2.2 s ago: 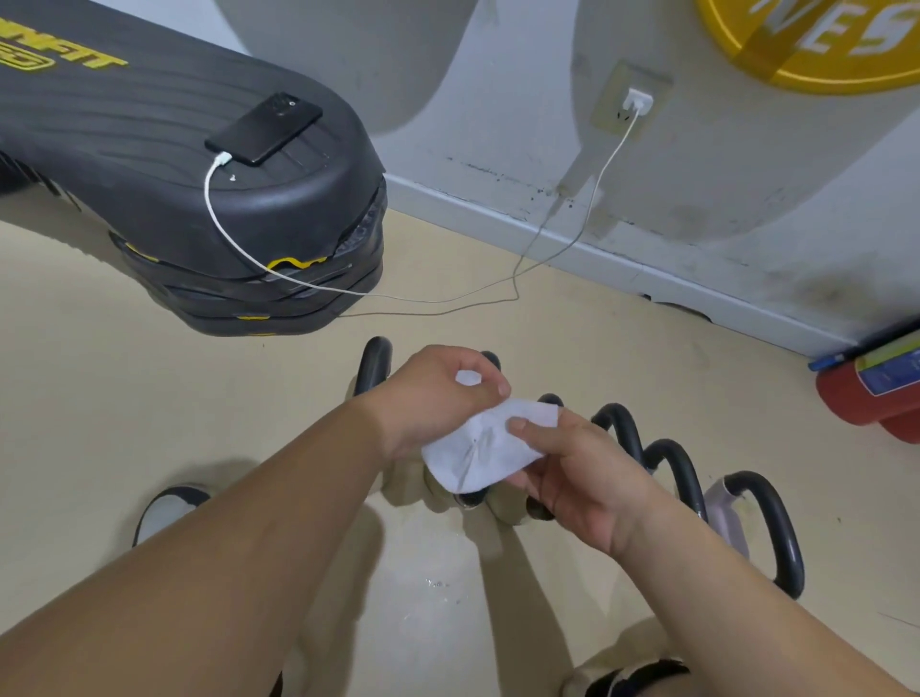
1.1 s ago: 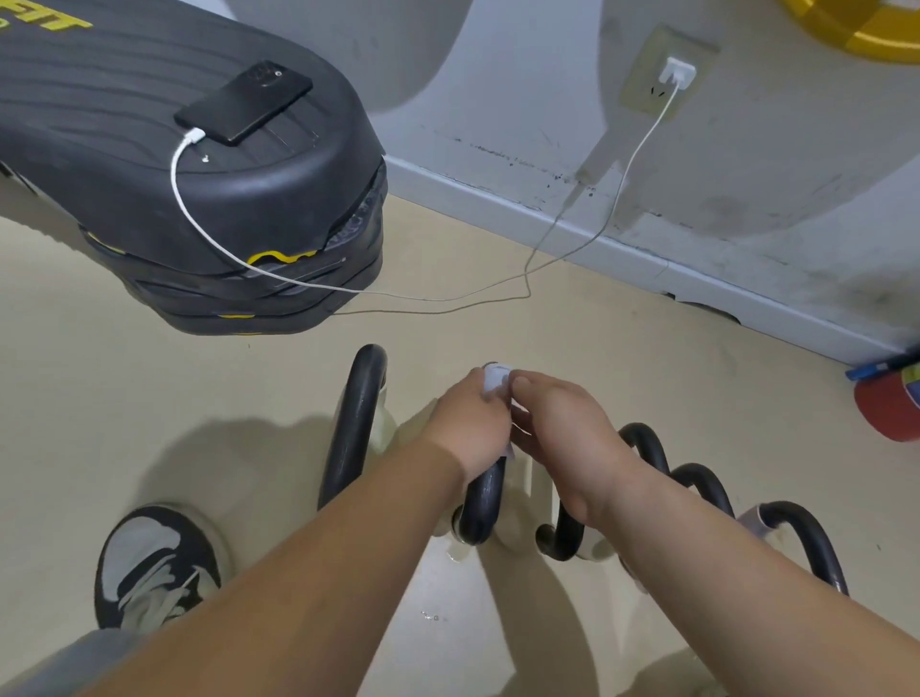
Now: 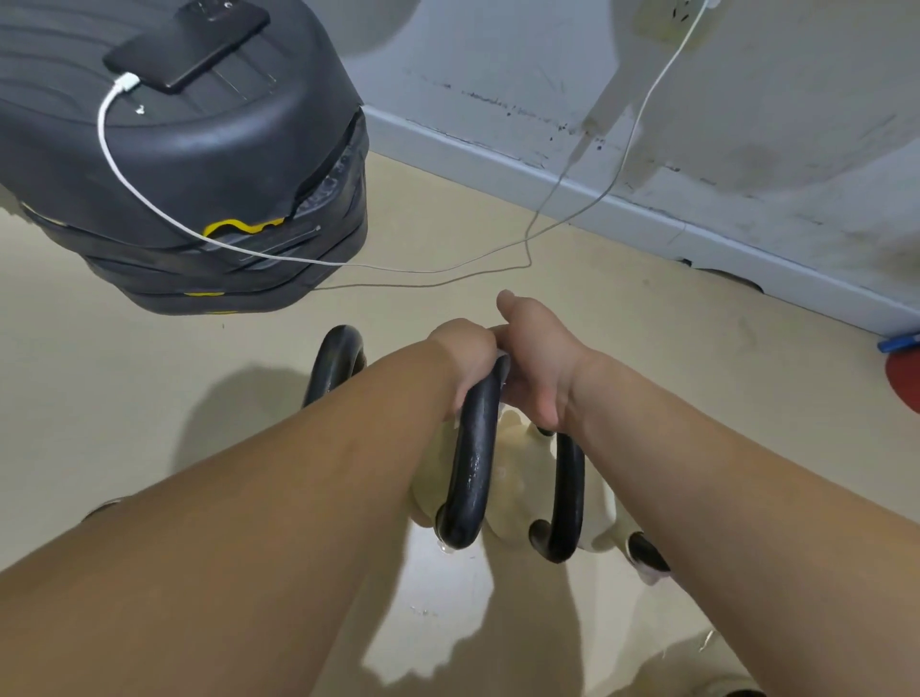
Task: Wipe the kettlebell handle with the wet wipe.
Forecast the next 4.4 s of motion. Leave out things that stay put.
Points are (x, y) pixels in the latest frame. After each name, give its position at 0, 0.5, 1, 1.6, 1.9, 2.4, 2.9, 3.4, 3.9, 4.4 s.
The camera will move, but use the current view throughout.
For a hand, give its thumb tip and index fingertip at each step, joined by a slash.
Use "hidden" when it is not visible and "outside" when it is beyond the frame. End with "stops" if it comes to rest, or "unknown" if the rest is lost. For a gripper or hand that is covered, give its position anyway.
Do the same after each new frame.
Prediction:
white wet wipe: (487, 376) (487, 362) (479, 462) (465, 511) (463, 512) (460, 541) (452, 556) (455, 594) (430, 526) (424, 657)
left hand: (487, 371)/(504, 377) (478, 377)/(460, 355) (504, 486)/(498, 431) (448, 558)/(447, 480) (440, 548)/(448, 486) (442, 561)/(444, 498) (444, 529)/(468, 519) (443, 621)/(451, 618) (412, 520)/(407, 521) (416, 625)/(420, 626)
right hand: (496, 300)/(471, 351) (510, 377)/(463, 397) (484, 499)/(457, 451) (466, 573)/(469, 512) (482, 535)/(439, 519) (461, 580)/(461, 523) (452, 588)/(431, 532) (452, 631)/(439, 647) (488, 623)/(455, 636) (469, 625)/(450, 608)

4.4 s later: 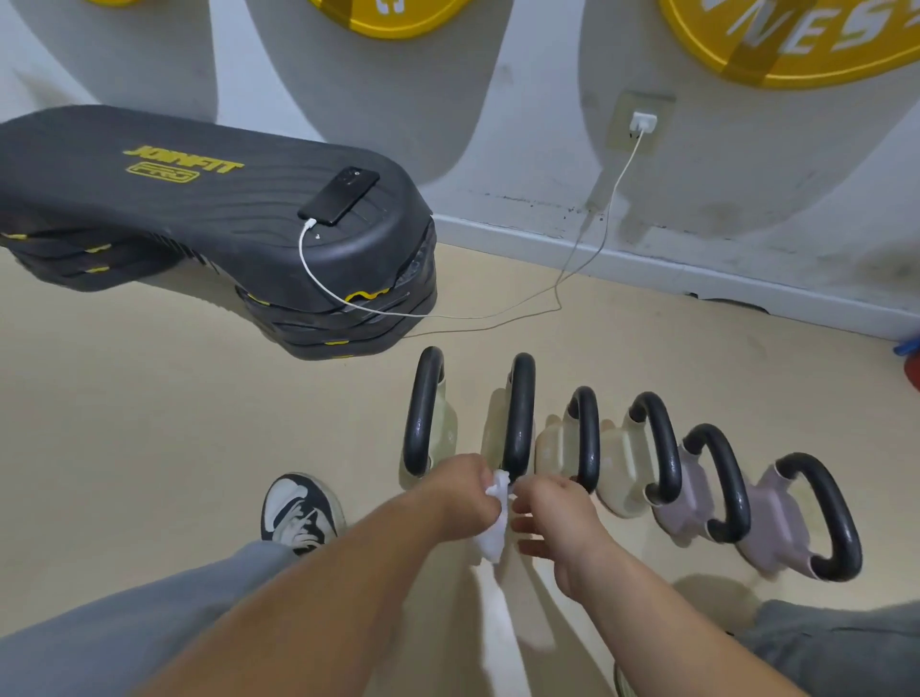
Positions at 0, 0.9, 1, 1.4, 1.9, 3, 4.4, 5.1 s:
white wet wipe: (494, 517) (397, 389) (410, 367) (407, 335) (423, 338) (414, 397) hidden (449, 382)
left hand: (488, 498)/(491, 502) (397, 349)/(402, 360) (411, 333)/(420, 331) (400, 301)/(400, 304) (399, 322)/(396, 319) (394, 422)/(404, 411) (382, 397)/(391, 385) (390, 405)/(399, 392)
right hand: (520, 498)/(509, 495) (417, 353)/(412, 363) (417, 330)/(413, 344) (436, 307)/(430, 319) (449, 328)/(441, 319) (401, 399)/(402, 391) (412, 361)/(415, 366) (424, 374)/(425, 374)

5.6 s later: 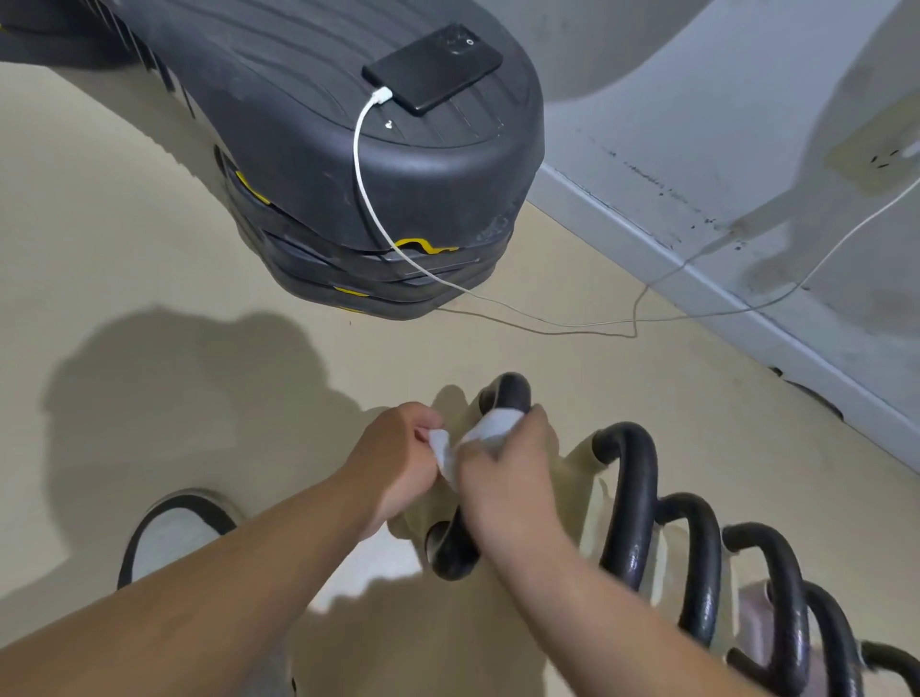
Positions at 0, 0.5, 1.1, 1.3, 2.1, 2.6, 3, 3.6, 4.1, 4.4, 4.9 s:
white wet wipe: (482, 435) (481, 433) (475, 415) (480, 462) (495, 407) (422, 551) (445, 528) (436, 547) (436, 556) (431, 539) (433, 556)
left hand: (435, 444)/(447, 426) (425, 445)/(445, 425) (434, 473)/(441, 473) (447, 480)/(439, 482) (412, 488)/(433, 483) (404, 492)/(425, 480) (407, 492)/(426, 492) (407, 539)/(403, 531) (406, 490)/(442, 484) (392, 482)/(418, 468) (399, 488)/(422, 474)
right hand: (445, 430)/(487, 419) (498, 412)/(504, 417) (491, 405)/(500, 394) (460, 475)/(518, 419) (487, 407)/(522, 413) (423, 565)/(463, 513) (431, 538)/(454, 509) (412, 521)/(472, 483) (415, 558)/(431, 542) (407, 531)/(407, 511) (413, 529)/(426, 535)

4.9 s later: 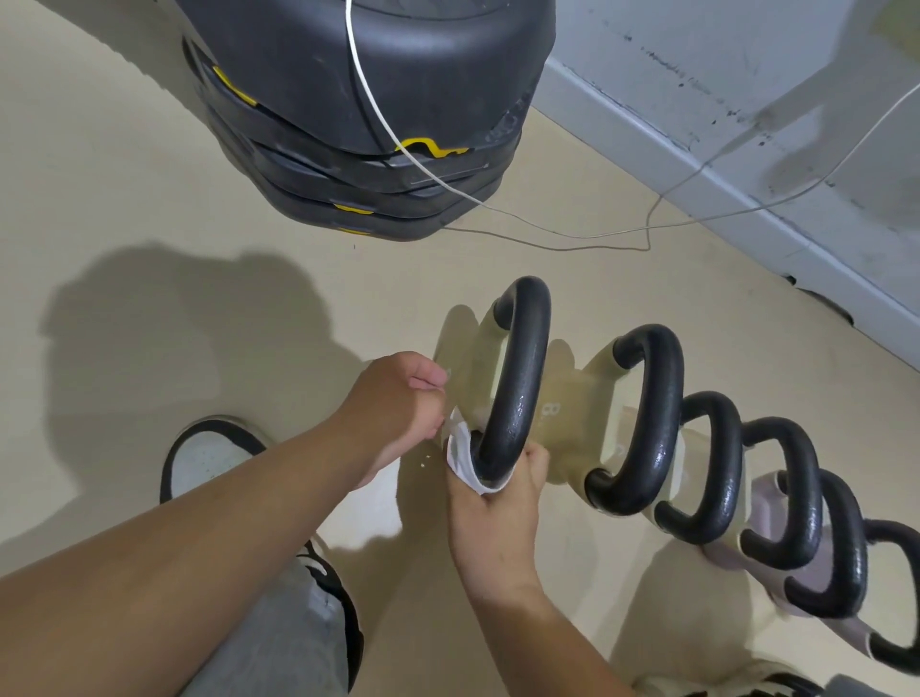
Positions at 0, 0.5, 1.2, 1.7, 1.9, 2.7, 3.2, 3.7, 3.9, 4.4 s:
white wet wipe: (466, 457) (498, 446) (525, 330) (494, 317) (509, 351) (453, 474) (436, 543) (572, 546) outside outside
left hand: (425, 399)/(447, 385) (430, 398)/(453, 379) (431, 380)/(457, 364) (445, 388)/(468, 377) (445, 391)/(468, 379) (439, 401)/(460, 384) (436, 409)/(460, 404) (520, 552)/(578, 517) outside/(895, 663) unknown
right hand: (445, 433)/(457, 438) (459, 431)/(471, 428) (492, 304)/(500, 305) (509, 307)/(510, 304) (486, 349)/(502, 338) (440, 492)/(453, 431) (420, 546)/(407, 544) (573, 557)/(505, 545) outside/(676, 598) unknown

